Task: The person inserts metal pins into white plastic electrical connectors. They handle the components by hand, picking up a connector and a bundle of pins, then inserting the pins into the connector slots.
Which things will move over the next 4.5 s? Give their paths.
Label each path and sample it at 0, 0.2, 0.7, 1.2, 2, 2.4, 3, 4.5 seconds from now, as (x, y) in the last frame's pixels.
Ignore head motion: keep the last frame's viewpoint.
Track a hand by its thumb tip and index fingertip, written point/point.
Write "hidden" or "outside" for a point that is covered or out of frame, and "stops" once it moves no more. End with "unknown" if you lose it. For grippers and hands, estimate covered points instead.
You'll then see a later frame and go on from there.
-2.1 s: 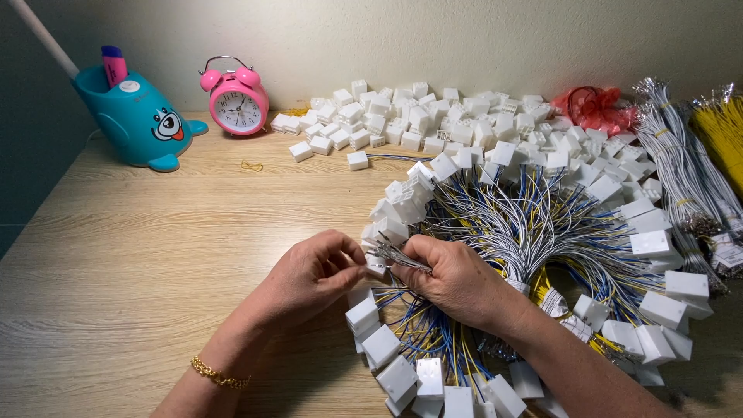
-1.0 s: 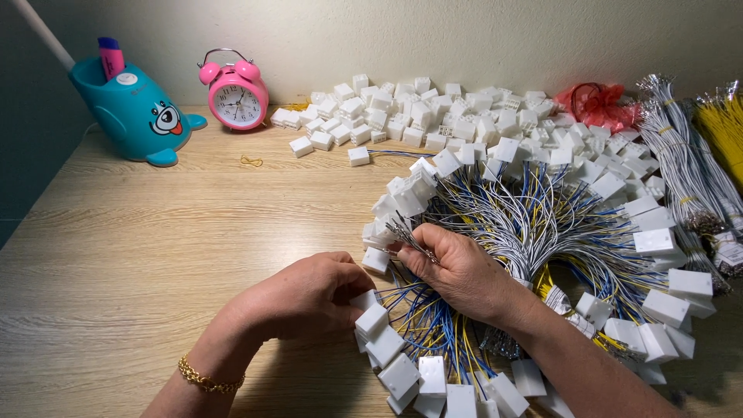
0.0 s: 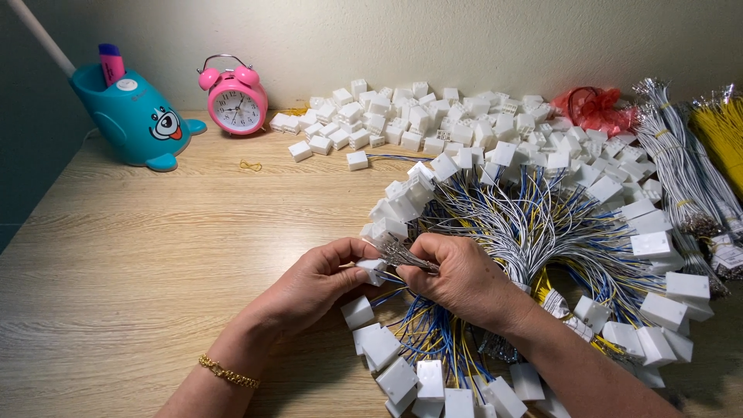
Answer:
bundle of grey wires with metal pins: (406, 257) (411, 259) (411, 258) (411, 270) (410, 274) (408, 271) (403, 258) (382, 257)
left hand: (371, 275)/(382, 261) (370, 275)/(380, 263) (370, 273)/(380, 261) (370, 273)/(381, 264) (371, 270)/(381, 263) (376, 269)/(383, 266) (377, 269)/(380, 264) (364, 250)/(365, 242)
right hand: (409, 271)/(414, 277) (411, 272)/(410, 276) (409, 273)/(411, 276) (412, 280)/(409, 276) (413, 288)/(412, 282) (410, 285)/(409, 283) (405, 270)/(411, 273) (389, 273)/(400, 286)

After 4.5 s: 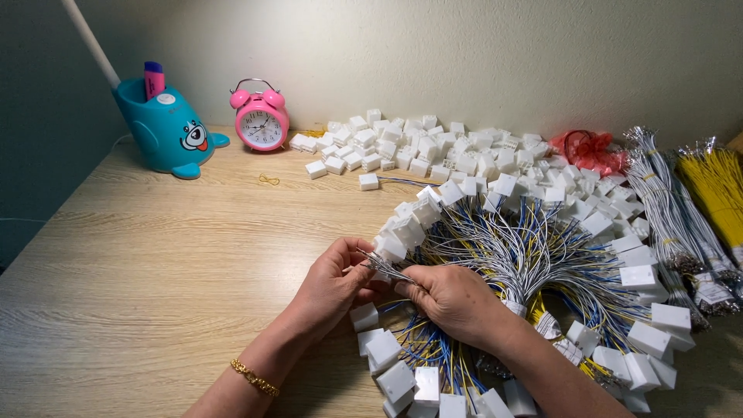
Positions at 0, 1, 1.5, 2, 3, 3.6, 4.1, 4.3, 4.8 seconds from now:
bundle of grey wires with metal pins: (391, 271) (395, 240) (397, 209) (414, 203) (400, 204) (419, 198) (421, 203) (425, 201) (422, 196)
large bunch of colored wires with connectors: (520, 300) (530, 295) (513, 287) (511, 289) (510, 281) stops
white plastic connector: hidden hidden hidden hidden hidden (371, 253) (374, 257) (372, 235) (383, 223)
left hand: (374, 264)/(375, 256) (408, 311)/(412, 300) (390, 344)/(391, 348) (357, 283)/(376, 281) (392, 223)/(395, 222) (375, 229)/(387, 219) (373, 258)/(378, 253) (371, 238)/(377, 231) (379, 224)/(392, 217)
right hand: (397, 286)/(406, 300) (388, 252)/(397, 241) (399, 218)/(409, 222) (410, 223)/(414, 230) (407, 223)/(410, 242) (407, 218)/(412, 227) (416, 225)/(422, 233) (417, 220)/(421, 229) (416, 218)/(417, 220)

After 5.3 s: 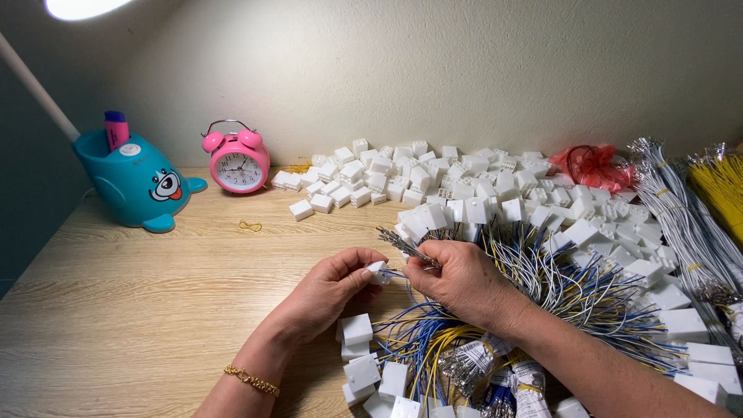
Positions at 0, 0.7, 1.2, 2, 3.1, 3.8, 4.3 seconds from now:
left hand: (373, 275)/(386, 268) (382, 278)/(394, 268) (380, 276)/(392, 267) (382, 280)/(391, 264) (382, 273)/(390, 258) stops

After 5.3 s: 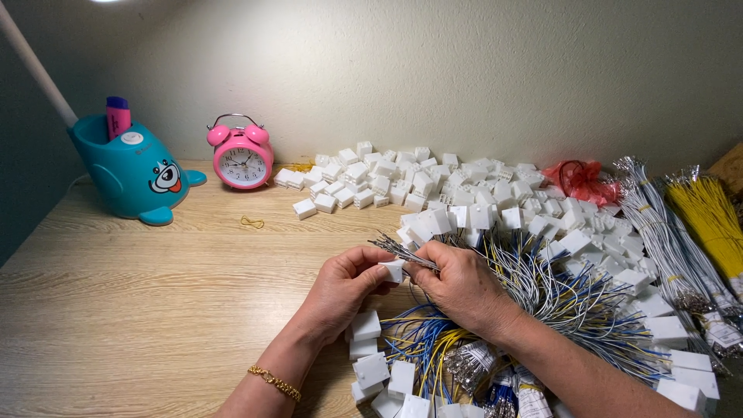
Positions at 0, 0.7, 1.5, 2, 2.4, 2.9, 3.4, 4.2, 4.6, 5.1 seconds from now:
bundle of grey wires with metal pins: (406, 254) (411, 250) (413, 256) (423, 251) (420, 247) (421, 237) (424, 241) (419, 240) (420, 241) (411, 244)
left hand: (388, 271)/(393, 256) (389, 269)/(397, 260) (393, 269)/(402, 258) (391, 258)/(404, 248) (390, 259)/(403, 247) (391, 259)/(406, 248) (389, 258)/(406, 250) (392, 258)/(404, 246) (393, 259)/(404, 246) (392, 263)/(402, 253)
right hand: (415, 265)/(415, 270) (416, 268)/(424, 276) (415, 271)/(413, 268) (426, 268)/(423, 264) (422, 264)/(424, 266) stops

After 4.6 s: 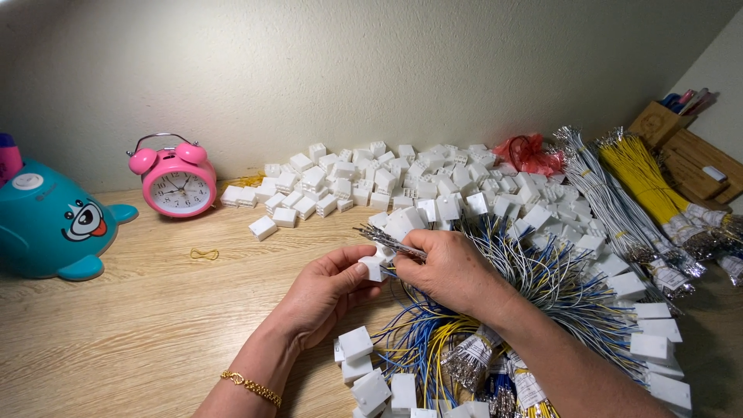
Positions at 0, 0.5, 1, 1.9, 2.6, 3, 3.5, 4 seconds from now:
bundle of grey wires with metal pins: (395, 244) (385, 248) (391, 234) (389, 250) (394, 260) (389, 255) (411, 239) (403, 251)
white plastic connector: (371, 268) (373, 270) (373, 265) (371, 246) stops
left hand: (368, 266)/(376, 249) (368, 270)/(376, 258) (366, 266)/(372, 253) (401, 282)/(398, 279) (405, 281)/(403, 277) (399, 281)/(390, 264) (384, 277)/(371, 254) (379, 315)/(369, 304)
right hand: (400, 260)/(407, 268) (395, 263)/(404, 271) (392, 254)/(416, 273) (391, 274)/(409, 277) (401, 291)/(403, 278) (397, 278)/(406, 286) (395, 270)/(416, 273) (398, 286)/(410, 293)

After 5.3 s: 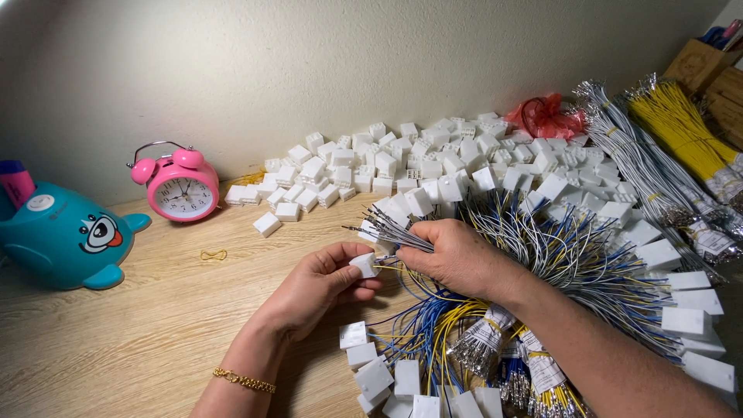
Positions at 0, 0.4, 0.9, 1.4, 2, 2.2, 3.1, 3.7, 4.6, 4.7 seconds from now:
white plastic connector: (365, 266) (367, 267) (367, 267) (366, 264) (365, 259) (364, 259) (372, 262) (375, 265) stops
left hand: (361, 268)/(375, 251) (362, 269)/(376, 252) (363, 269)/(377, 253) (361, 269)/(373, 252) (351, 245)/(366, 244) (365, 269)/(371, 251) (366, 264)/(384, 265) (371, 263)/(380, 258) stops

